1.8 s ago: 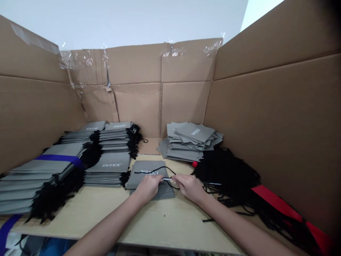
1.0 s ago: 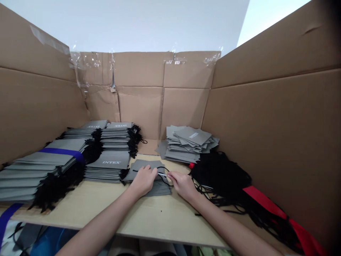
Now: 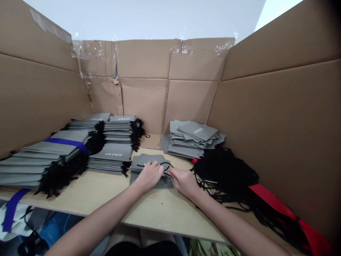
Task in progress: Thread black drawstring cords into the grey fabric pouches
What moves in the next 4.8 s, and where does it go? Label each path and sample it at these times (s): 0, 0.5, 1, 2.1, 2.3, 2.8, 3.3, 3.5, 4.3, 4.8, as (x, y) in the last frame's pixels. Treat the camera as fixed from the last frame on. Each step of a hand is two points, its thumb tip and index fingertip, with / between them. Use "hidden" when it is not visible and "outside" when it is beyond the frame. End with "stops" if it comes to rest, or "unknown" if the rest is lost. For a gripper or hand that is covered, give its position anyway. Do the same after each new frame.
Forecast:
grey INTEX fabric pouch: (151, 169) (150, 166) (149, 167) (156, 159) (155, 158) (158, 161) (157, 161) (159, 160) (164, 157) (163, 158)
long metal threading needle: (189, 178) (171, 163) (162, 170) (159, 165) (159, 164) (161, 161) (161, 163) (162, 162) (167, 155) (165, 160)
black drawstring cord: (165, 164) (165, 166) (162, 168) (163, 157) (163, 157) (168, 158) (170, 159) (173, 159) (175, 158) (178, 159)
black drawstring cord: hidden hidden hidden hidden hidden hidden hidden (194, 193) (196, 194) (185, 181)
left hand: (164, 173)/(161, 174) (156, 165)/(155, 167) (162, 171)/(159, 172) (143, 154)/(141, 155) (141, 152)/(141, 153) (137, 150)/(136, 150) (144, 155)/(140, 157) (144, 157)/(141, 158) (197, 212)/(192, 199) (177, 170)/(179, 175)
right hand: (170, 173)/(167, 175) (184, 166)/(184, 169) (177, 169)/(176, 174) (171, 172)/(172, 173) (172, 169)/(172, 171) (175, 166)/(175, 170) (174, 168)/(174, 170) (175, 167)/(175, 168) (178, 163)/(178, 166) (177, 166)/(178, 171)

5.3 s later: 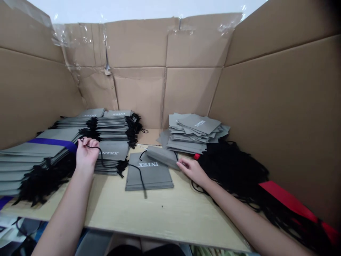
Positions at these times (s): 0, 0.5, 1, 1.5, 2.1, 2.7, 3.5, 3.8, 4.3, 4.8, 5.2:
grey INTEX fabric pouch: (162, 156) (160, 158) (160, 157) (160, 156) (160, 156) (158, 158) (155, 160) (154, 163) (156, 160) (154, 162) (151, 161)
long metal threading needle: (165, 158) (162, 160) (162, 159) (162, 159) (162, 160) (160, 163) (159, 168) (158, 171) (161, 165) (182, 158) (197, 157)
black drawstring cord: (176, 155) (173, 156) (174, 156) (176, 156) (177, 157) (177, 158) (181, 160) (182, 161) (183, 161) (182, 161) (180, 161)
black drawstring cord: (115, 163) (135, 175) (136, 175) (136, 174) (137, 174) (137, 171) (137, 176) (136, 178) (135, 180) (138, 176) (136, 179)
left hand: (81, 137)/(85, 142) (140, 150)/(141, 155) (140, 150)/(142, 154) (139, 150)/(141, 156) (139, 151)/(140, 154) (132, 148)/(132, 152) (134, 150)/(133, 152) (133, 149)/(133, 151) (151, 166)/(149, 165) (145, 162)/(137, 166) (143, 161)/(136, 165)
right hand: (178, 163)/(180, 168) (177, 164)/(179, 170) (177, 164)/(178, 168) (179, 164)/(179, 166) (178, 164)/(178, 167) (177, 166)/(175, 167) (179, 169)/(175, 171) (177, 171)/(174, 172) (178, 166)/(184, 170) (199, 157)/(202, 164) (212, 151)/(220, 163)

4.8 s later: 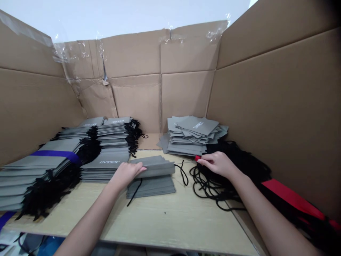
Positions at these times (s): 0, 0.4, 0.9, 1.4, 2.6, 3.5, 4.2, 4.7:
grey INTEX fabric pouch: (154, 167) (152, 166) (154, 169) (154, 170) (151, 170) (151, 172) (153, 174) (153, 176)
long metal threading needle: (182, 161) (197, 159) (199, 163) (205, 164) (203, 173) (197, 164) (197, 167) (199, 169)
black drawstring cord: (182, 164) (180, 164) (180, 163) (177, 166) (177, 179) (173, 176) (167, 172) (169, 172)
black drawstring cord: (140, 182) (137, 186) (139, 188) (141, 189) (134, 189) (123, 183) (116, 188) (115, 188)
left hand: (145, 168)/(138, 172) (143, 167)/(136, 171) (147, 171)/(140, 176) (148, 171)/(142, 176) (144, 173)/(136, 176) (163, 173)/(160, 176) (159, 166)/(151, 174) (160, 167)/(153, 175)
right hand: (198, 159)/(202, 166) (211, 152)/(220, 164) (190, 162)/(182, 158) (179, 165)/(174, 165) (180, 174)/(181, 179) (185, 167)/(181, 170) (182, 168)/(176, 166) (184, 170)/(175, 168)

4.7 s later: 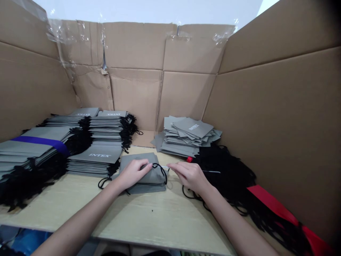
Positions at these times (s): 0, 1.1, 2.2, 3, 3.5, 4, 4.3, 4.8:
left hand: (152, 164)/(145, 172) (152, 168)/(146, 175) (152, 166)/(146, 175) (152, 168)/(147, 167) (150, 166)/(151, 168) (148, 162)/(149, 169) stops

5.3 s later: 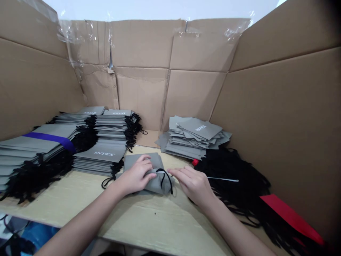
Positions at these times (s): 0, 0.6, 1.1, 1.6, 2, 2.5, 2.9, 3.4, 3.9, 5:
grey INTEX fabric pouch: (150, 180) (149, 180) (149, 177) (148, 180) (147, 179) (148, 180) (156, 164) (154, 164) (152, 166) (157, 168)
long metal threading needle: (202, 177) (198, 177) (188, 170) (170, 172) (171, 171) (162, 174) (167, 160) (161, 160) (157, 160) (161, 159)
black drawstring cord: (167, 176) (167, 179) (165, 178) (170, 179) (168, 178) (171, 184) (179, 176) (180, 183) (181, 182) (120, 144)
black drawstring cord: (107, 183) (108, 183) (115, 176) (116, 176) (113, 174) (114, 177) hidden hidden hidden (117, 176)
left hand: (156, 174)/(156, 176) (156, 173)/(154, 179) (156, 168)/(153, 172) (163, 174)/(160, 176) (162, 173)/(158, 176) (166, 177)/(161, 179) (141, 152)/(139, 147) (132, 152)/(131, 156) (132, 147)/(131, 150) (123, 142)/(125, 139)
right hand: (178, 175)/(168, 172) (174, 175)/(165, 176) (178, 170)/(176, 165) (175, 171)/(173, 172) (184, 169)/(180, 173) (174, 174)/(173, 179) (184, 166)/(182, 171) (176, 166)/(173, 162) (173, 166)/(174, 171) (180, 165)/(184, 169)

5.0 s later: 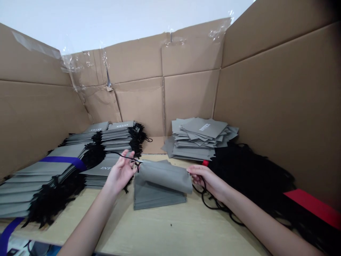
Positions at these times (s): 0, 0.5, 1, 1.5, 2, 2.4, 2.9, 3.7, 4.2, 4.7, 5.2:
grey INTEX fabric pouch: (165, 176) (165, 175) (167, 176) (169, 173) (170, 175) (173, 174) (170, 172) (166, 176) (164, 175) (162, 176) (169, 173)
black drawstring cord: (125, 157) (125, 163) (126, 162) (137, 157) (142, 165) (144, 165) (143, 160) (139, 160) (134, 157) (134, 162) (135, 163)
left hand: (128, 155)/(130, 151) (141, 159)/(142, 163) (138, 161)/(139, 161) (136, 159)/(138, 154) (140, 171)/(140, 163) (140, 172)/(142, 160) (145, 168)/(144, 157) (143, 164)/(143, 161) (141, 161)/(140, 164) (132, 164)/(131, 164) (134, 167)/(134, 167)
right hand: (188, 170)/(193, 174) (186, 168)/(190, 173) (188, 169)/(195, 174) (190, 165)/(196, 171) (191, 165)/(194, 171) (193, 162)/(197, 169) (190, 164)/(192, 170) (186, 167)/(189, 173) (185, 167)/(186, 174) (184, 168)/(186, 175) (193, 162)/(194, 167)

